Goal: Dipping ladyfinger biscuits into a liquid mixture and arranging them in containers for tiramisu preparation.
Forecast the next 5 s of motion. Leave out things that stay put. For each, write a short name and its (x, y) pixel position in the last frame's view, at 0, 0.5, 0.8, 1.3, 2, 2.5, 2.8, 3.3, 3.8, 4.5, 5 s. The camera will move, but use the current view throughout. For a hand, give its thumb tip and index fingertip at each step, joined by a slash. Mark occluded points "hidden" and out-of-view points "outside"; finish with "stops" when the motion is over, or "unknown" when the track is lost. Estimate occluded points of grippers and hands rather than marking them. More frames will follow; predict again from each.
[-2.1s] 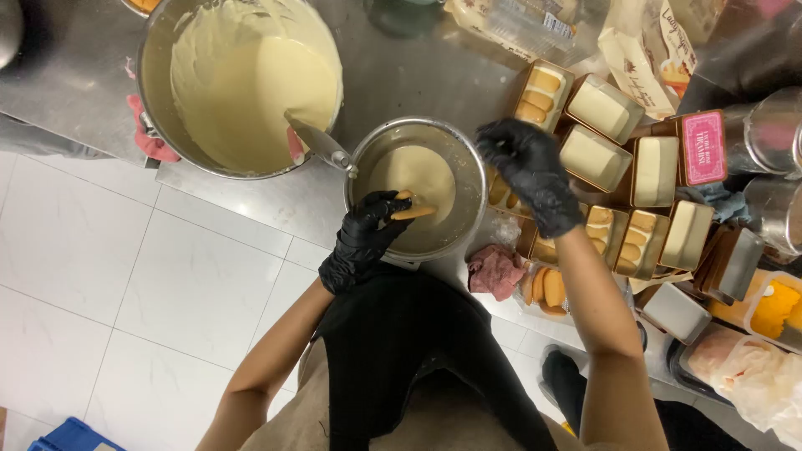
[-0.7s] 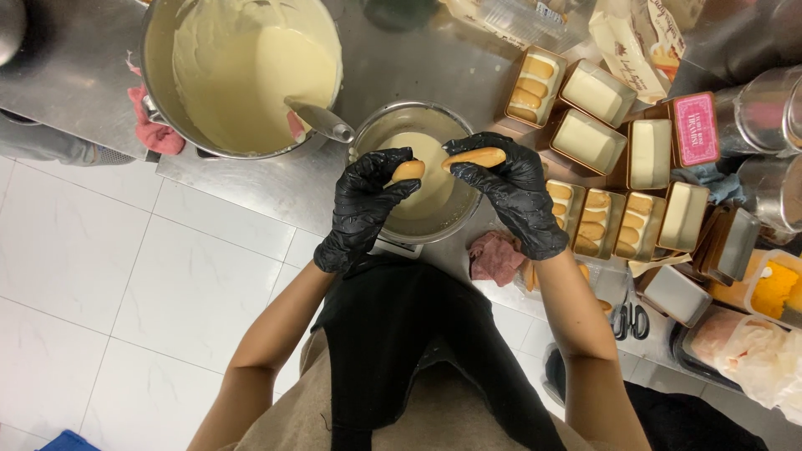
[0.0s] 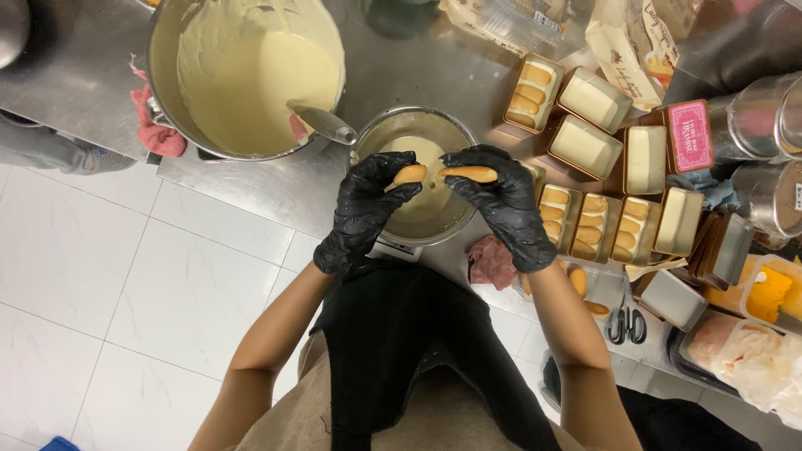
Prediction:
ladyfinger biscuit: (469, 173) (463, 176) (489, 176) (478, 189) (519, 162) (581, 153) (568, 143) (564, 143) stops
ladyfinger biscuit: (409, 175) (417, 187) (414, 169) (407, 169) (398, 191) (398, 192) (395, 194) (395, 195) (394, 197) (425, 189) (471, 173)
left hand: (414, 192)/(406, 161) (423, 200)/(422, 177) (419, 179)/(410, 156) (413, 179)/(402, 162) (404, 206)/(393, 186) (404, 207)/(395, 186) (400, 207)/(389, 189) (400, 209)/(389, 188) (401, 210)/(391, 188) (421, 199)/(417, 183) (425, 217)/(418, 166)
right hand: (448, 185)/(449, 163) (449, 183)/(448, 161) (470, 182)/(478, 160) (459, 194)/(466, 172) (561, 165)/(532, 151) (593, 157)/(593, 143) (573, 148)/(578, 134) (562, 156)/(573, 131) (555, 152)/(566, 132) (457, 204)/(457, 159) (483, 176)/(485, 152)

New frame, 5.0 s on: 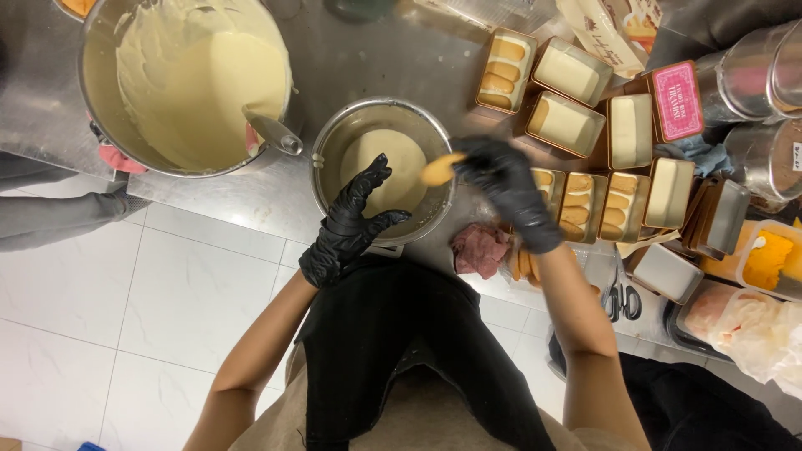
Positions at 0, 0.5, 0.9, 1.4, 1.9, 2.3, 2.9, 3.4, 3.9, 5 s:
ladyfinger biscuit: (442, 169) (556, 131) (553, 129) stops
ladyfinger biscuit: hidden hidden hidden hidden hidden hidden (619, 254) (430, 179) (389, 162) (386, 155)
ladyfinger biscuit: hidden hidden hidden hidden hidden hidden (578, 249) (403, 190) hidden hidden
ladyfinger biscuit: hidden hidden hidden hidden hidden hidden (557, 254) (389, 188) (377, 196) (345, 190)
left hand: (403, 218)/(387, 168) (391, 216)/(378, 174) (391, 217)/(378, 177) (393, 218)/(386, 187) (401, 214)/(396, 184) (400, 216)/(394, 183) (397, 212)/(388, 177) (360, 194)/(355, 169) (372, 201)/(379, 185) (349, 194)/(346, 175)
right hand: (455, 171)/(454, 146) (563, 129)/(566, 117) (558, 132)/(564, 125) (578, 124)/(586, 123) (525, 283)/(554, 260) (534, 268)/(555, 250) (585, 253)/(590, 245) (411, 189)/(411, 173) (383, 220)/(386, 161) (383, 201)/(382, 185)

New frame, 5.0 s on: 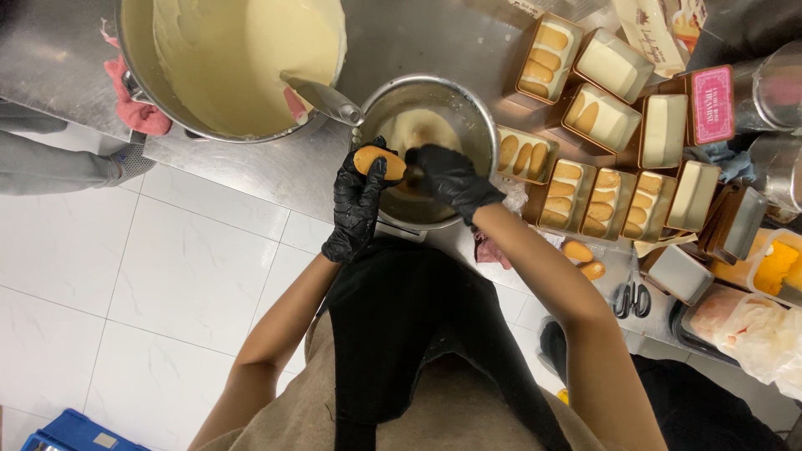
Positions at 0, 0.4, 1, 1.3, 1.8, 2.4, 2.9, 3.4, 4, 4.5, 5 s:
ladyfinger biscuit: (419, 132) (416, 130) (417, 134) (418, 135) (420, 139) (435, 143) (449, 134) (442, 146) (472, 162) (608, 123) (614, 140)
ladyfinger biscuit: hidden hidden hidden hidden hidden (394, 141) (394, 141) (394, 141) (405, 128) (411, 128) (419, 134)
left hand: (382, 166)/(381, 146) (382, 167)/(380, 145) (385, 167)/(382, 147) (383, 167)/(380, 145) (382, 168)/(379, 146) (384, 168)/(380, 146) (384, 169)/(381, 148) (389, 164)/(386, 148) (403, 148)/(398, 143) (403, 142)/(401, 135) (407, 143)/(404, 135)
right hand: (409, 179)/(408, 163) (416, 166)/(412, 156) (416, 157)/(403, 150) (428, 147)/(419, 132) (436, 141)/(426, 123) (442, 145)/(439, 114) (458, 139)/(456, 112) (464, 154)/(465, 135) (475, 159)/(486, 141) (631, 132)/(654, 118) (620, 138)/(632, 126)

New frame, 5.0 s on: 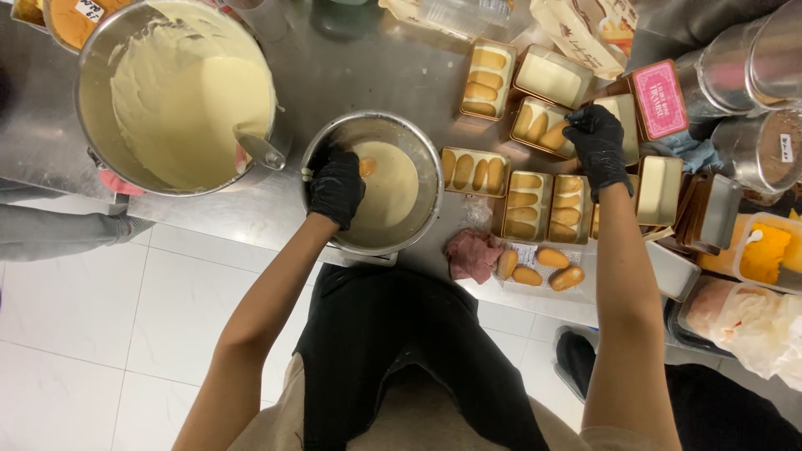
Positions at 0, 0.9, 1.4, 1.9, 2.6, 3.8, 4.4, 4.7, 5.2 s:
ladyfinger biscuit: (367, 167) (369, 178) (378, 177) (380, 182) (399, 186) (558, 142) stops
ladyfinger biscuit: hidden (351, 188) (351, 188) (329, 197) hidden hidden hidden hidden hidden
left hand: (357, 176)/(354, 170) (369, 199)/(353, 180) (380, 197)/(371, 187) (347, 209)/(339, 181) (362, 199)/(353, 168) (360, 199)/(354, 172) (351, 197)/(347, 169) (349, 196)/(347, 168) (345, 195)/(339, 167)
right hand: (563, 132)/(571, 119) (559, 133)/(561, 120) (493, 130)/(495, 120) (390, 189)/(384, 155) (422, 188)/(421, 166) (560, 135)/(566, 120) (563, 136)/(560, 125) stops

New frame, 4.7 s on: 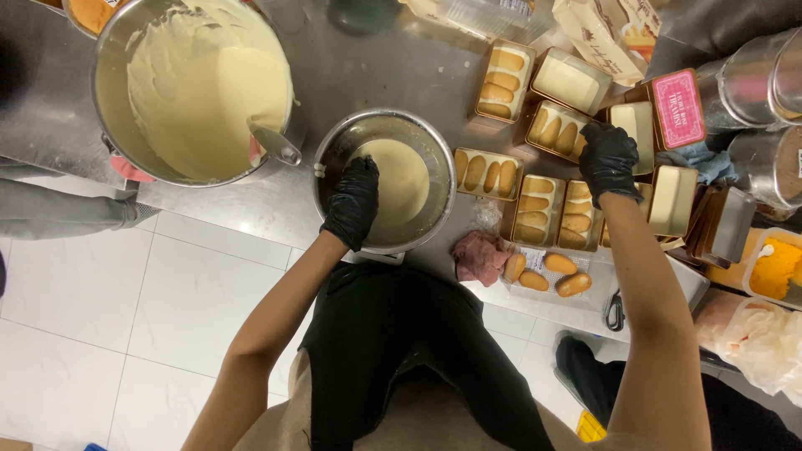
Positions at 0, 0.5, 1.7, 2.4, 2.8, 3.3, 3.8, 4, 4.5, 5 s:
ladyfinger biscuit: hidden hidden hidden hidden hidden hidden (399, 197) (399, 199) (432, 183) (430, 181)
left hand: (370, 188)/(370, 160) (366, 187)/(362, 158) (365, 183)/(365, 160) (365, 189)/(365, 173) (365, 185)/(364, 162) (367, 193)/(367, 155) (389, 199)/(397, 175) (389, 203)/(394, 180) (386, 211)/(384, 182) (382, 206)/(383, 183)
right hand: (588, 145)/(583, 131) (592, 147)/(588, 135) (573, 159)/(588, 141) (571, 141)/(587, 136) (568, 149)/(587, 140) (546, 154)/(554, 146) (414, 197)/(420, 162) (408, 202)/(407, 175) (438, 193)/(432, 154) (447, 182)/(453, 156)

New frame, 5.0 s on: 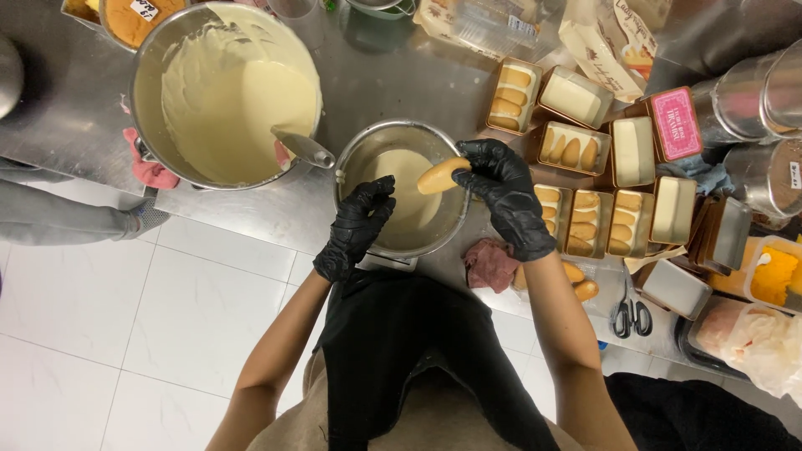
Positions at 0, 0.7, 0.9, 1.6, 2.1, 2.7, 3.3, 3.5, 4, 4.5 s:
ladyfinger biscuit: (442, 175) (434, 198) (446, 203) (558, 89) (556, 87) stops
ladyfinger biscuit: (571, 272) (571, 272) (571, 272) (571, 272) (571, 272) (571, 272) hidden hidden hidden (397, 178)
ladyfinger biscuit: (542, 281) (542, 281) (542, 281) (542, 281) (542, 281) (542, 281) (551, 266) (553, 270) (419, 199) (417, 204)
left hand: (392, 205)/(392, 182) (391, 205)/(392, 182) (390, 203)/(390, 181) (386, 202)/(387, 181) (385, 202)/(385, 181) (399, 203)/(401, 181) (404, 207)/(406, 182) (400, 204)/(402, 181) (385, 196)/(385, 172) (398, 203)/(390, 165)
right hand: (458, 178)/(462, 153) (455, 219)/(455, 199) (447, 204)/(452, 178) (568, 85)/(583, 75) (558, 99)/(553, 87) (566, 285)/(568, 274) (552, 274)/(560, 261) (554, 276)/(559, 266) (421, 209)/(422, 190) (558, 245)/(559, 249)

